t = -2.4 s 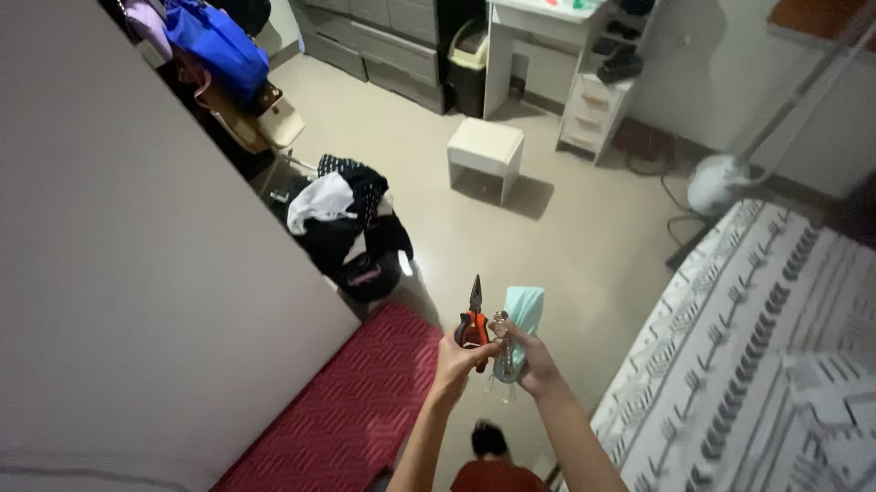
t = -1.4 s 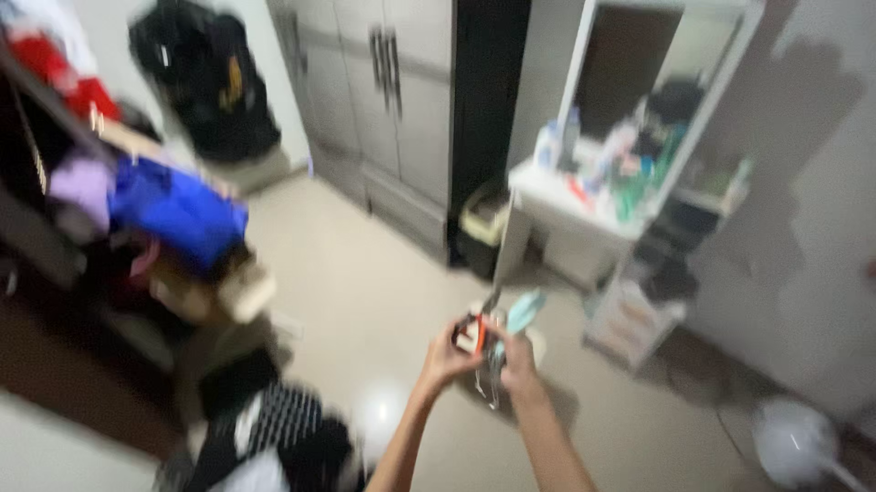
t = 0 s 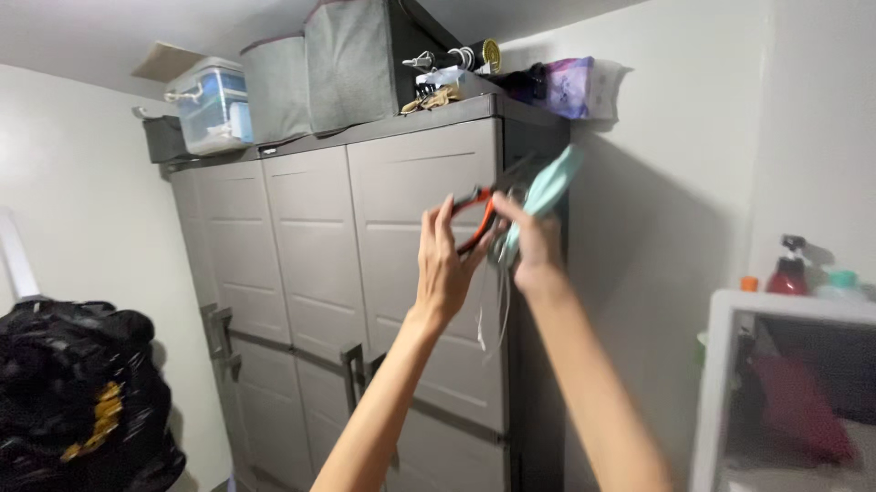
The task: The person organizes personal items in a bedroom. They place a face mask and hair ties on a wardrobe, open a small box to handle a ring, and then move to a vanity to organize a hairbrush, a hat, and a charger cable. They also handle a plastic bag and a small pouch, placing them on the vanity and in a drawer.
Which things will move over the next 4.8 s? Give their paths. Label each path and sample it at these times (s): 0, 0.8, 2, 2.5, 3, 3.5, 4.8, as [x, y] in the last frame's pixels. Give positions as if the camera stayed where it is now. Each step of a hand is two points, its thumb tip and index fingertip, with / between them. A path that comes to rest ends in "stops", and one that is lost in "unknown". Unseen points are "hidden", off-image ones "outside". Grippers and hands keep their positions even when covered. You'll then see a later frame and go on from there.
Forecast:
orange and black pliers: [489, 208] [458, 73] hidden hidden hidden hidden hidden
mint green drawstring pouch: [539, 200] [541, 185] [676, 340] outside outside outside outside
gold wristwatch: hidden [521, 187] hidden outside outside outside outside
left hand: [487, 236]/[447, 194] [466, 85]/[445, 74] [629, 301]/[607, 277] outside outside outside outside
right hand: [497, 199]/[506, 196] [505, 186]/[512, 187] [650, 339]/[642, 338] outside outside outside outside

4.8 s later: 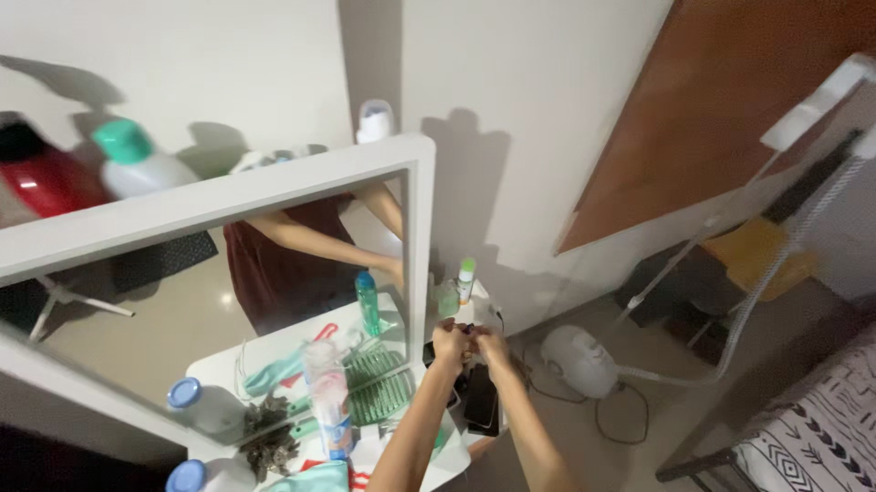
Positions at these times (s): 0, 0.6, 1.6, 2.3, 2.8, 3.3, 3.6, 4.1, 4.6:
dark blue Seiko watch box: [465, 346] [465, 346] [509, 353] [535, 346] [499, 336] [472, 365] [490, 415] [450, 474] [441, 478]
green bottle with blue cap: [439, 435] [439, 435] [439, 435] [439, 435] [439, 435] [439, 435] [439, 435] [407, 418] [452, 393]
left hand: [459, 329]/[457, 319] [461, 333]/[453, 318] [487, 349]/[489, 353] [512, 350]/[559, 325] [485, 360]/[502, 333] [465, 398]/[478, 365] [476, 447]/[485, 410] outside/[458, 463] outside/[448, 466]
right hand: [474, 338]/[466, 331] [462, 333]/[456, 337] [538, 361]/[530, 365] [577, 328]/[559, 304] [538, 372]/[543, 304] [512, 380]/[495, 324] [477, 403]/[436, 361] [396, 427]/[372, 432] [393, 396]/[369, 394]

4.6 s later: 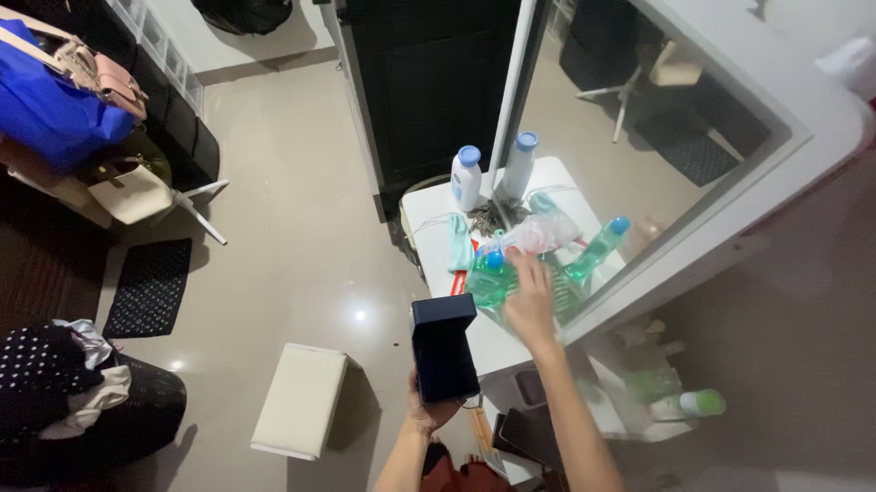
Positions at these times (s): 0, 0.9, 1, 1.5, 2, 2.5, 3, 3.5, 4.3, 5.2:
gold wristwatch: hidden [418, 387] [422, 386] [426, 363] [424, 361] [415, 330] [429, 324] [441, 318] [446, 327] [442, 303]
dark blue Seiko watch box: [443, 350] [462, 341] [462, 340] [456, 339] [446, 332] [461, 350] stops
dark blue watch cushion: hidden hidden hidden [452, 351] [453, 340] [458, 333] [461, 322] [465, 314] [465, 328] [457, 325]
left hand: [411, 364]/[451, 355] [425, 372]/[421, 351] [428, 378]/[421, 350] [430, 370]/[413, 340] [428, 362]/[411, 339] [412, 331]/[407, 311] [425, 332]/[426, 291] [450, 340]/[442, 281] [456, 340]/[452, 298] [428, 295]/[431, 294]
right hand: [507, 289]/[505, 260] [463, 306]/[474, 300] [463, 308]/[473, 301] [462, 374]/[458, 328] [459, 355]/[468, 319] [467, 332]/[469, 316] [465, 328]/[460, 310] [466, 330]/[463, 307] [454, 344]/[441, 326] [448, 330]/[450, 300]

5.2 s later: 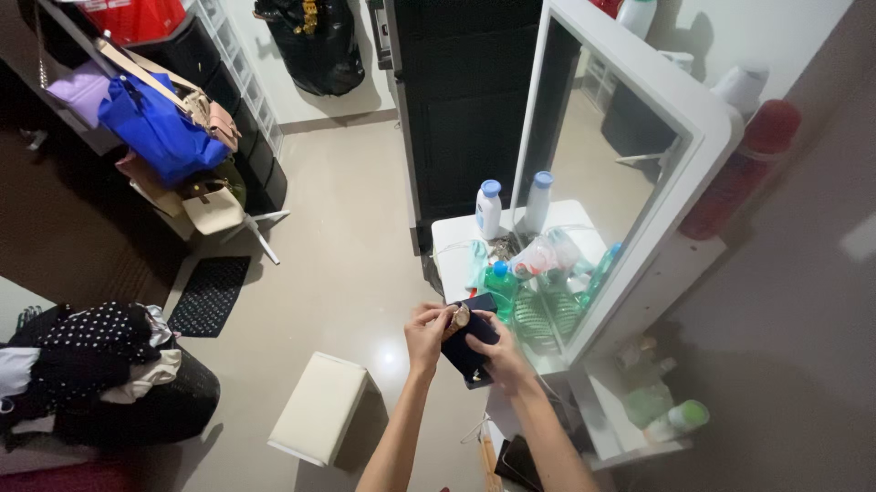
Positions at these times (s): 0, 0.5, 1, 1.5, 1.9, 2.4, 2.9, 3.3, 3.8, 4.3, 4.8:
gold wristwatch: [461, 317] [463, 321] [460, 323] [485, 321] [490, 325] [470, 331] [467, 340] [470, 349] [465, 349] [469, 354] [462, 350]
dark blue watch cushion: [474, 336] [472, 333] [475, 335] [489, 334] [491, 343] [478, 333] [479, 330] [482, 342] [482, 363] [479, 370] [467, 354]
left hand: [450, 309]/[452, 309] [455, 313]/[459, 310] [458, 310]/[451, 310] [488, 347]/[472, 328] [481, 344]/[468, 340] [458, 321]/[458, 315] [461, 334]/[459, 328] [461, 337]/[459, 334] [457, 343]/[459, 337] [455, 342]/[453, 340] [443, 342]/[439, 340]
right hand: [465, 339]/[469, 314] [459, 342]/[466, 314] [467, 343]/[461, 312] [486, 325]/[495, 311] [492, 323]/[495, 307] [486, 334]/[482, 324] [468, 341]/[479, 322] [473, 343]/[469, 326] [481, 327]/[471, 331] [484, 332]/[480, 334] [458, 376]/[475, 325]

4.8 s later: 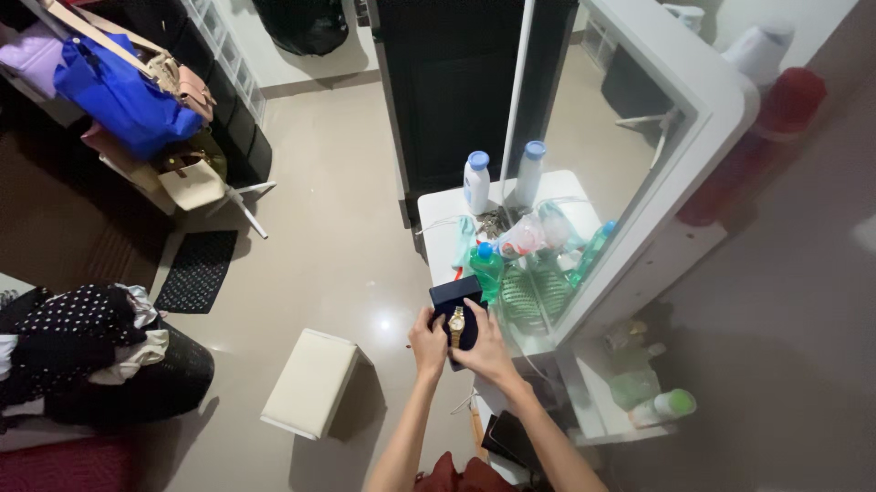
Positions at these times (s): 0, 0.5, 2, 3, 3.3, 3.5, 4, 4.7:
dark blue Seiko watch box: [461, 320] [461, 320] [461, 315] [469, 334] [465, 339] [474, 337] [571, 391] [584, 404]
left hand: [438, 315]/[435, 313] [444, 314]/[439, 316] [445, 295]/[430, 284] [456, 364]/[447, 351] [456, 348]/[448, 347] [472, 355]/[453, 348] [557, 415]/[546, 407] [578, 415]/[555, 402]
right hand: [453, 349]/[471, 299] [466, 346]/[478, 303] [472, 295]/[467, 277] [481, 368]/[485, 349] [485, 347]/[485, 350] [496, 352]/[502, 351] [568, 409]/[556, 413] [597, 415]/[596, 433]

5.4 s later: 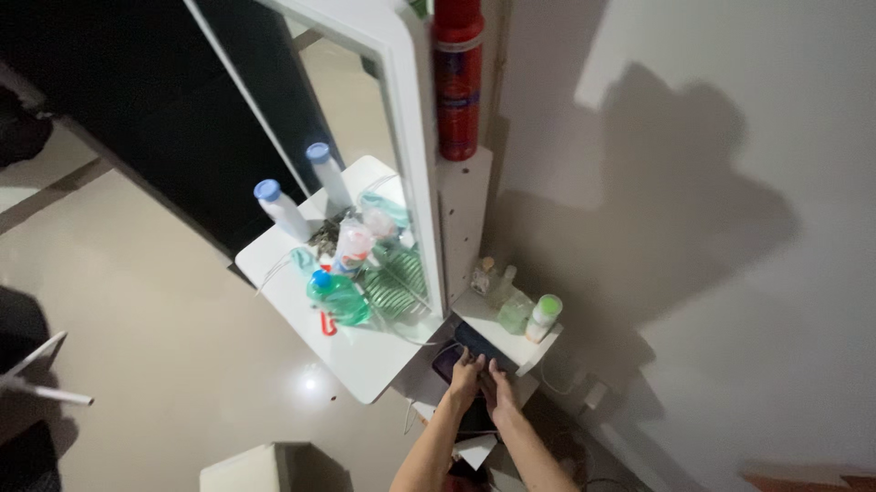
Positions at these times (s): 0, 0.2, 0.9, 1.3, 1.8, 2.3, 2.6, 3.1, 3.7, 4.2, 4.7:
mint green drawstring pouch: [302, 261] [302, 261] [302, 261] [302, 261] [302, 261] [303, 263] [275, 282] [273, 341] [352, 474] outside [454, 476]
left hand: [485, 348]/[470, 341] [450, 340]/[450, 340] [325, 371]/[319, 366] [276, 344]/[279, 334] [274, 284]/[282, 280] [284, 275]/[292, 274] [271, 273]/[288, 275] [275, 338]/[295, 342] [351, 465]/[371, 474] outside [445, 444]/[459, 443]
right hand: [490, 351]/[481, 355] [454, 351]/[452, 356] [344, 369]/[347, 360] [288, 334]/[290, 326] [294, 269]/[295, 255] [295, 280]/[315, 262] [284, 292]/[298, 279] [294, 330]/[301, 313] [398, 466]/[395, 453] outside outside/[472, 491]

